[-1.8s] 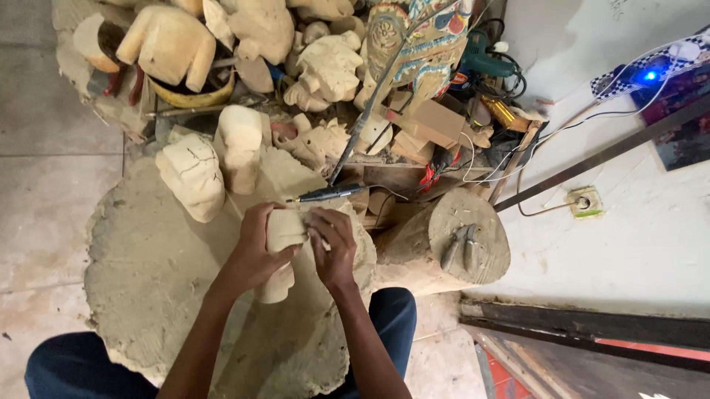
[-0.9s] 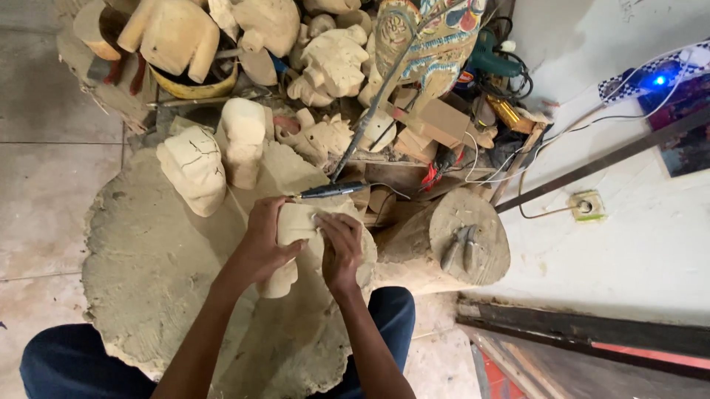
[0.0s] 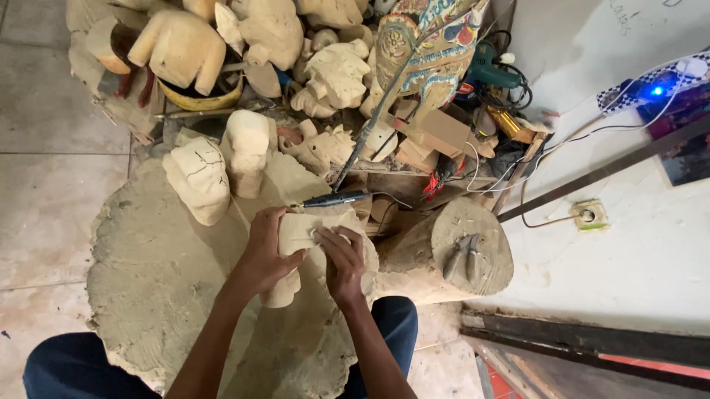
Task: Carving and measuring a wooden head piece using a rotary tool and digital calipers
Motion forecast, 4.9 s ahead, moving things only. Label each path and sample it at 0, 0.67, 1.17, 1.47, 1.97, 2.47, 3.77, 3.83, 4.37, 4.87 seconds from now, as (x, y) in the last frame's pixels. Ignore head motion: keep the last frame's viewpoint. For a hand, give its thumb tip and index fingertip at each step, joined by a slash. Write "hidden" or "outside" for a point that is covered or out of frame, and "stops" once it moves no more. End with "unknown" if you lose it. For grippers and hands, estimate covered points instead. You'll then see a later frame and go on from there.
small folded piece of sandpaper: (316, 235) (321, 227) (324, 224) (311, 235) (352, 213) (330, 221) (318, 231) (314, 237) (328, 230) (317, 232)
right hand: (320, 240)/(315, 234) (323, 235)/(319, 231) (327, 233)/(321, 227) (312, 240)/(306, 234) (355, 221)/(352, 212) (334, 230)/(329, 223) (321, 240)/(316, 235) (318, 243)/(315, 237) (326, 238)/(324, 230) (318, 238)/(313, 233)

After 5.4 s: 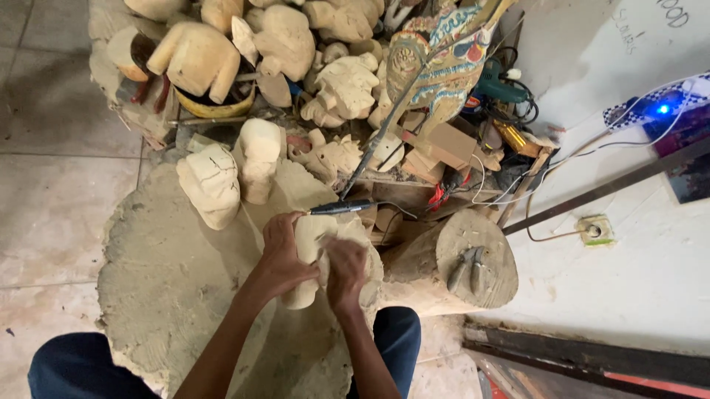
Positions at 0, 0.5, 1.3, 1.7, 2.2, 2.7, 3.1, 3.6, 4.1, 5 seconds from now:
small folded piece of sandpaper: (325, 242) (333, 234) (328, 236) (343, 225) (349, 222) (326, 238) (329, 234) (315, 242) (311, 244) (323, 244)
right hand: (323, 253)/(321, 247) (334, 241)/(330, 234) (324, 241)/(320, 234) (345, 234)/(340, 226) (350, 234)/(344, 222) (326, 246)/(325, 240) (329, 241)/(325, 236) (315, 247)/(311, 243) (312, 252)/(308, 250) (327, 252)/(322, 249)

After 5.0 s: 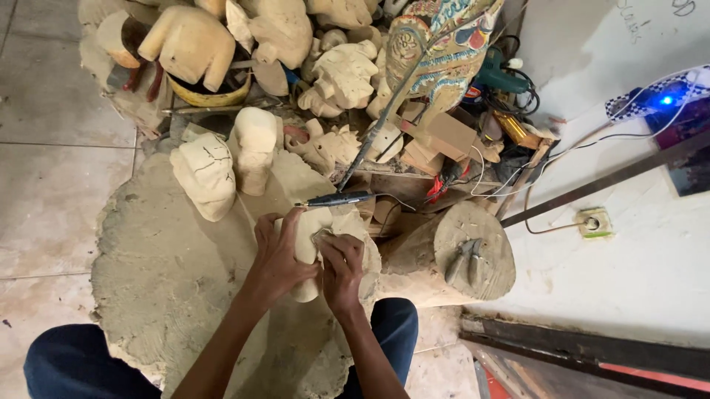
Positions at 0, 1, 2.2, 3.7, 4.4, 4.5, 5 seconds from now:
pale carved wooden head piece: (307, 248) (304, 245) (307, 248) (302, 240) (302, 240) (302, 244) (291, 246)
small folded piece of sandpaper: (319, 238) (318, 240) (342, 227) (341, 231) (307, 246) (319, 240) (306, 244)
left hand: (320, 272)/(303, 212) (313, 265)/(298, 206) (313, 266)/(300, 205) (307, 264)/(294, 202) (303, 267)/(304, 205) (310, 266)/(305, 206) (301, 276)/(281, 209)
right hand: (323, 247)/(318, 244) (318, 244)/(314, 246) (346, 234)/(340, 225) (345, 241)/(337, 231) (307, 254)/(301, 250) (322, 248)/(316, 244) (304, 258)/(299, 249)

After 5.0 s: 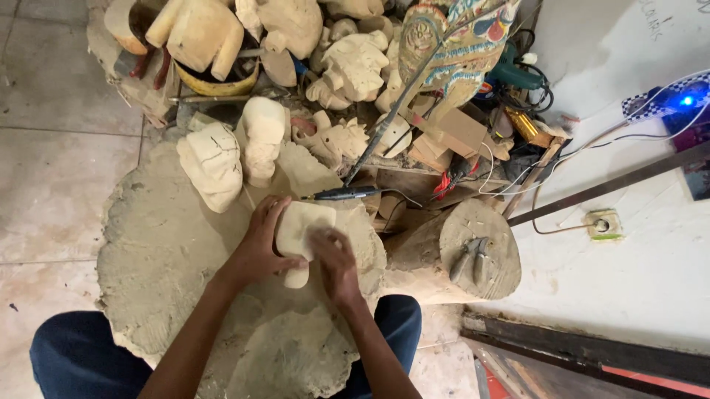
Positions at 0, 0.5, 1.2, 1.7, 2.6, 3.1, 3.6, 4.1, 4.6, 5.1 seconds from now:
pale carved wooden head piece: (301, 237) (305, 238) (312, 240) (306, 241) (308, 243) (306, 254) stops
small folded piece of sandpaper: (315, 236) (350, 217) (349, 227) (317, 230) (329, 228) (316, 232) (321, 225) (323, 225) (325, 228) (325, 233)
left hand: (309, 268)/(291, 199) (308, 270)/(291, 199) (296, 257)/(293, 205) (315, 266)/(313, 211) (315, 264)/(312, 208) (320, 273)/(320, 215) (321, 263)/(308, 209) (320, 269)/(305, 211) (319, 261)/(303, 211) (320, 263)/(301, 215)
right hand: (313, 250)/(309, 241) (352, 228)/(348, 217) (355, 238)/(350, 227) (319, 243)/(313, 240) (332, 231)/(323, 231) (322, 243)/(312, 238) (328, 238)/(319, 232) (329, 239)/(319, 230) (322, 242)/(321, 233) (327, 247)/(321, 237)

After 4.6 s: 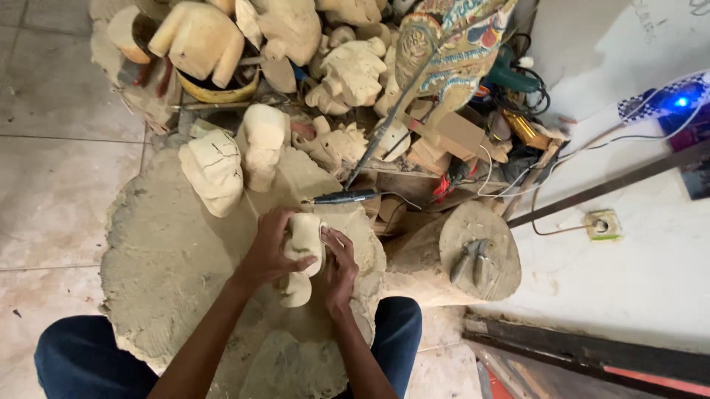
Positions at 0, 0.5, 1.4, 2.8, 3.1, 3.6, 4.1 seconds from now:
pale carved wooden head piece: (302, 255) (302, 256) (299, 255) (303, 236) stops
small folded piece of sandpaper: (324, 233) (324, 237) (313, 227) (319, 223) (316, 220) (325, 230) (329, 231)
left hand: (318, 265)/(303, 216) (319, 268)/(301, 221) (317, 266)/(302, 219) (324, 245)/(308, 194) (323, 247)/(306, 197) stops
right hand: (321, 247)/(320, 238) (326, 251)/(320, 242) (316, 233)/(311, 227) (321, 234)/(317, 227) (318, 229)/(313, 218) (324, 232)/(319, 227) (331, 231)/(325, 226)

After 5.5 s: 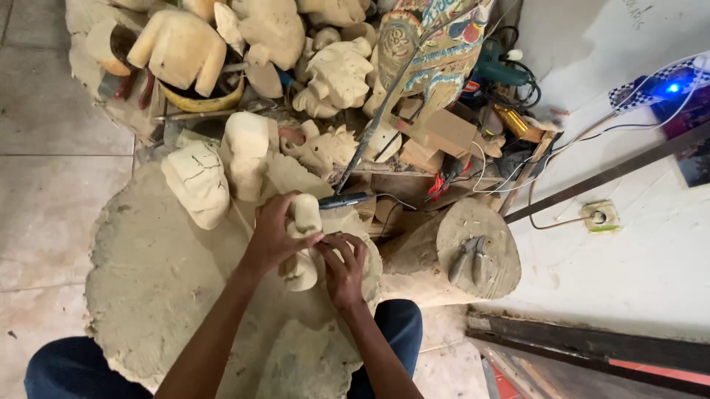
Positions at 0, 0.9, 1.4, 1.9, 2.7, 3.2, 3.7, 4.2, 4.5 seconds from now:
small folded piece of sandpaper: (319, 244) (342, 232) (311, 244) (305, 246) (311, 244) (310, 244) (317, 239) (320, 240) (314, 244)
right hand: (321, 249)/(315, 247) (347, 236)/(338, 233) (315, 247)/(309, 247) (311, 248)/(304, 250) (312, 249)/(310, 249) (315, 248)/(305, 246) (317, 242)/(312, 239) (319, 245)/(318, 243) (314, 250)/(309, 250)

